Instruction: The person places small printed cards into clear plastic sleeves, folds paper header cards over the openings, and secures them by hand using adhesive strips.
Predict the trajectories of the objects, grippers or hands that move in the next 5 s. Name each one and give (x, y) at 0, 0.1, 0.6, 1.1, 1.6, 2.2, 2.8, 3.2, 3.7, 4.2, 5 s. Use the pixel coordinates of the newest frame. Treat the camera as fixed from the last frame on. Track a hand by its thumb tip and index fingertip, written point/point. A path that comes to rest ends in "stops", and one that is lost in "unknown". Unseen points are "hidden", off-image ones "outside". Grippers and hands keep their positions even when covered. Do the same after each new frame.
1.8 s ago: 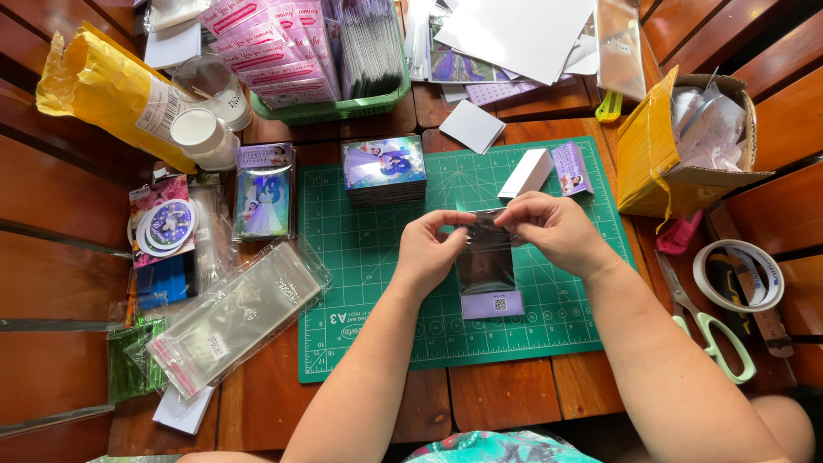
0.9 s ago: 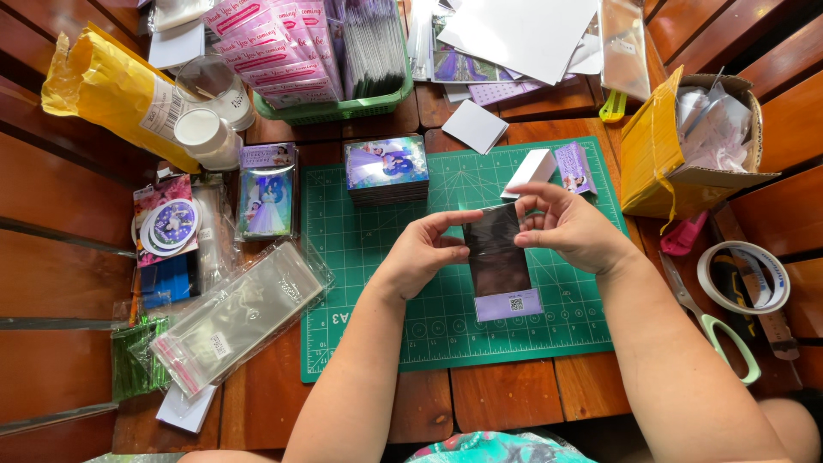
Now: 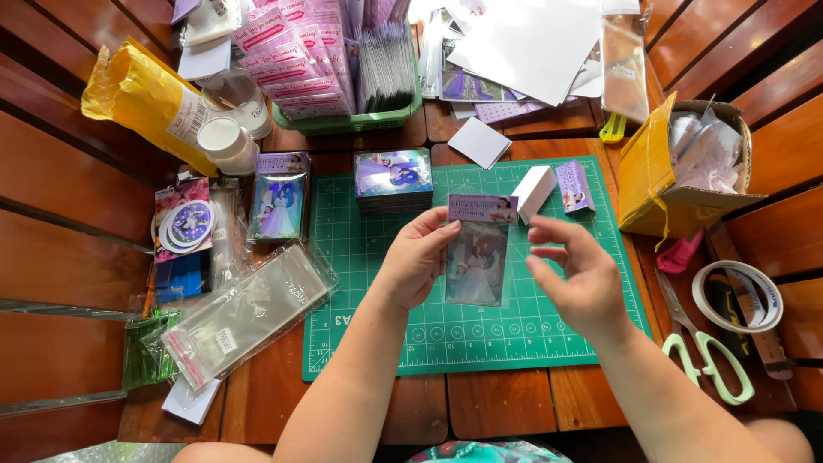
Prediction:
sleeved printed card with purple header: (478, 250) (480, 251) (478, 254) (476, 238) (287, 208) (279, 197) stops
clear plastic sleeve: hidden hidden hidden hidden hidden hidden (251, 307) (261, 274) (445, 210) (431, 253) (422, 247)
left hand: (459, 224)/(465, 211) (463, 228)/(469, 219) (474, 233)/(474, 243) (439, 215)/(448, 216) (487, 246)/(485, 236) (484, 247)/(485, 235) (478, 244)/(480, 234) (475, 243)/(476, 232) (409, 220)/(409, 184) (398, 211)/(404, 201) (485, 263)/(492, 252)
right hand: (527, 261)/(533, 220) (522, 248)/(525, 214) (502, 236)/(505, 245) (500, 256)/(500, 248) (296, 201)/(305, 194) (291, 225)/(302, 209) (307, 263)/(309, 261) (327, 240)/(323, 235) (493, 237)/(501, 195) (482, 300)/(492, 251) (501, 261)/(504, 202)

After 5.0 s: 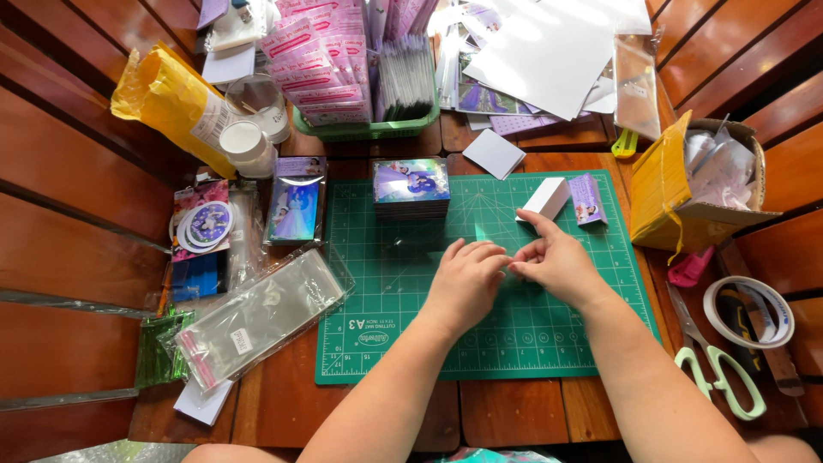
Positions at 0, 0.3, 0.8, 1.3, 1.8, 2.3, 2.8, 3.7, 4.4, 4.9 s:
purple folded header card: (586, 199) (586, 199) (586, 199) (586, 199) (582, 200) (584, 202) (579, 195) (539, 254) (502, 252) (501, 260)
purple folded header card: hidden hidden hidden hidden hidden hidden hidden hidden (583, 214) (578, 197)
left hand: (501, 271)/(508, 261) (501, 271)/(507, 253) (512, 270)/(515, 249) (511, 270)/(515, 247) (512, 268)/(515, 247) (509, 270)/(510, 249) (508, 256)/(506, 240) (533, 244)/(525, 238) (487, 240)/(491, 244) (495, 245)/(494, 248)
right hand: (516, 269)/(520, 211) (534, 258)/(536, 232) (570, 220)/(576, 202) (589, 199)/(600, 174) (595, 213)/(588, 169) (602, 219)/(587, 184) (594, 241)/(579, 171) (543, 248)/(546, 216) (577, 211)/(581, 185) (574, 202)/(589, 169)

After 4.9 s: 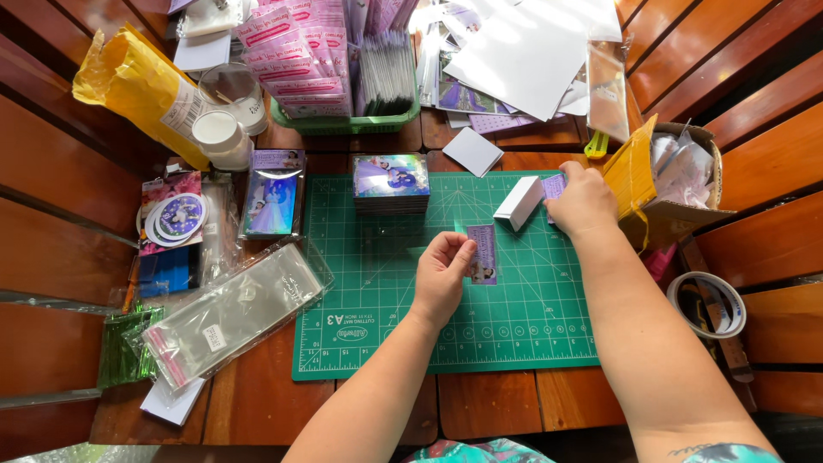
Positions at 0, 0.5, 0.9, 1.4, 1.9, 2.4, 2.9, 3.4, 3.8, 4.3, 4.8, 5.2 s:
purple folded header card: (481, 255) (472, 239) (476, 243) (494, 261) (495, 271) stops
purple folded header card: (554, 195) (572, 190) stops
stack of white folded cards: (519, 202) (515, 204) (529, 188) stops
left hand: (475, 241)/(474, 244) (459, 228)/(460, 231) (465, 230)/(466, 234) (482, 243)/(480, 236) (480, 247)/(480, 243) (479, 250)/(481, 246) (479, 247)/(481, 243) (475, 246)/(479, 243) (476, 245)/(480, 241) (475, 244)/(479, 239) (477, 247)/(480, 243) (479, 250)/(479, 248)
right hand: (550, 201)/(564, 170) (504, 233)/(511, 176) (500, 203)/(499, 182) (484, 231)/(487, 229) (476, 243)/(478, 240) (479, 247)/(481, 243) (480, 242)/(482, 239) (476, 242)/(480, 240) (477, 239)/(480, 237) (478, 238)/(481, 237) (480, 243)/(483, 240) (480, 247)/(484, 238)

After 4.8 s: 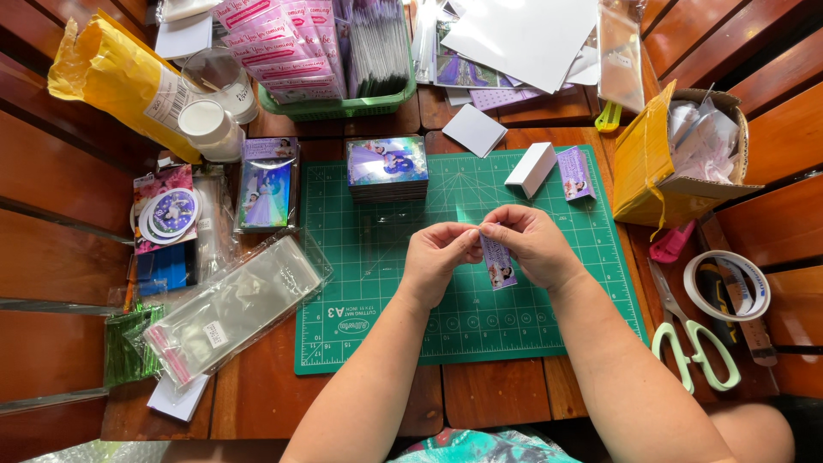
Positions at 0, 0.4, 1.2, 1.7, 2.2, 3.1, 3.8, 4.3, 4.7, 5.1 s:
purple folded header card: (496, 260) (499, 259) (485, 239) (482, 239) (468, 242) (570, 206) (562, 210) (509, 234) (502, 234) (501, 235)
left hand: (478, 234)/(480, 229) (480, 236)/(480, 233) (484, 230)/(476, 220) (464, 221)/(462, 220) (475, 234)/(469, 226) (484, 249)/(483, 229) (484, 250)/(483, 227) (474, 243)/(477, 221) (463, 240)/(468, 209) (466, 239)/(470, 217)
right hand: (480, 230)/(483, 226) (479, 234)/(483, 225) (481, 217)/(486, 220) (500, 213)/(505, 216) (484, 243)/(483, 219) (567, 196)/(584, 171) (559, 201)/(574, 175) (503, 230)/(502, 206) (493, 229)/(489, 208) (493, 230)/(488, 210)

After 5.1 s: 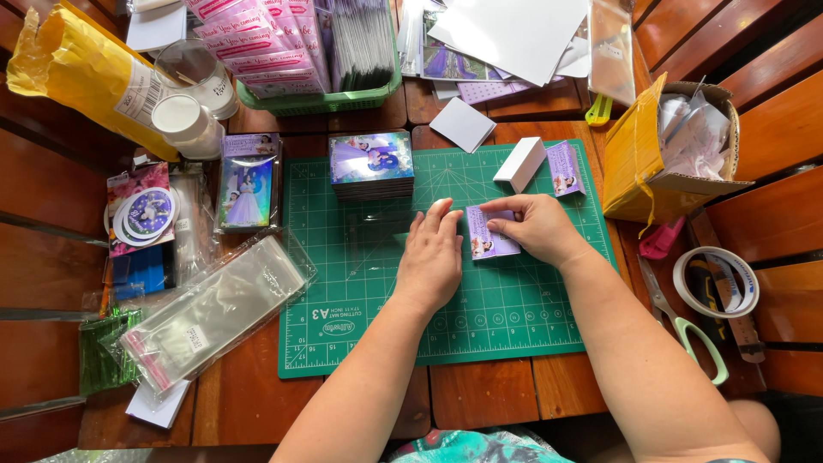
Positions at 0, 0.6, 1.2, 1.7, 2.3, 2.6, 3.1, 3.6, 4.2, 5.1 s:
clear plastic sleeve: (403, 240) (403, 240) (403, 240) (403, 240) (403, 240) (403, 240) (403, 240) (403, 240) (433, 233) (400, 240)
left hand: (456, 236)/(460, 213) (459, 236)/(460, 214) (467, 238)/(462, 214) (468, 239)/(465, 214) (469, 239)/(464, 215) (468, 239)/(464, 214) (471, 243)/(464, 213) (477, 250)/(467, 210) (446, 253)/(439, 239) (468, 245)/(466, 228)
right hand: (485, 227)/(479, 206) (484, 229)/(478, 209) (483, 228)/(477, 210) (482, 227)/(478, 209) (482, 228)/(478, 210) (482, 229)/(478, 210) (483, 228)/(478, 210) (492, 221)/(482, 203) (508, 223)/(511, 211) (506, 218)/(499, 211)

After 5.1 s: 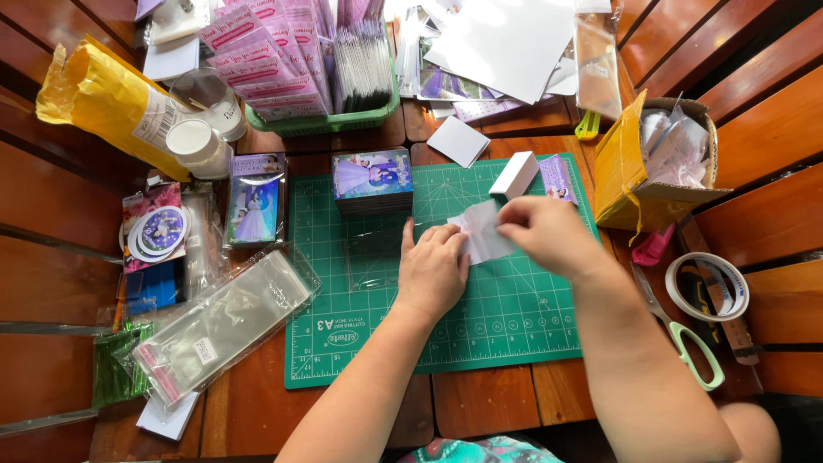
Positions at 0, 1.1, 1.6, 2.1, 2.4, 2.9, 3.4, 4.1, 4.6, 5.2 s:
purple folded header card: (481, 233) (475, 237) (475, 236) (464, 240) stops
left hand: (467, 256)/(464, 239) (463, 258)/(470, 234) (466, 269)/(469, 260) (457, 254)/(452, 236) (448, 247)/(446, 241) (446, 246)/(446, 243) (446, 247)/(447, 243) (460, 260)/(454, 226) (461, 261)/(453, 222) (456, 243)/(453, 225)
right hand: (502, 229)/(495, 222) (496, 237)/(492, 221) (496, 227)/(493, 218) (469, 240)/(469, 228) (465, 243)/(461, 235) (463, 245)/(461, 237) (463, 245)/(461, 237) (462, 235)/(480, 223) (462, 231)/(487, 230) (467, 258)/(492, 239)

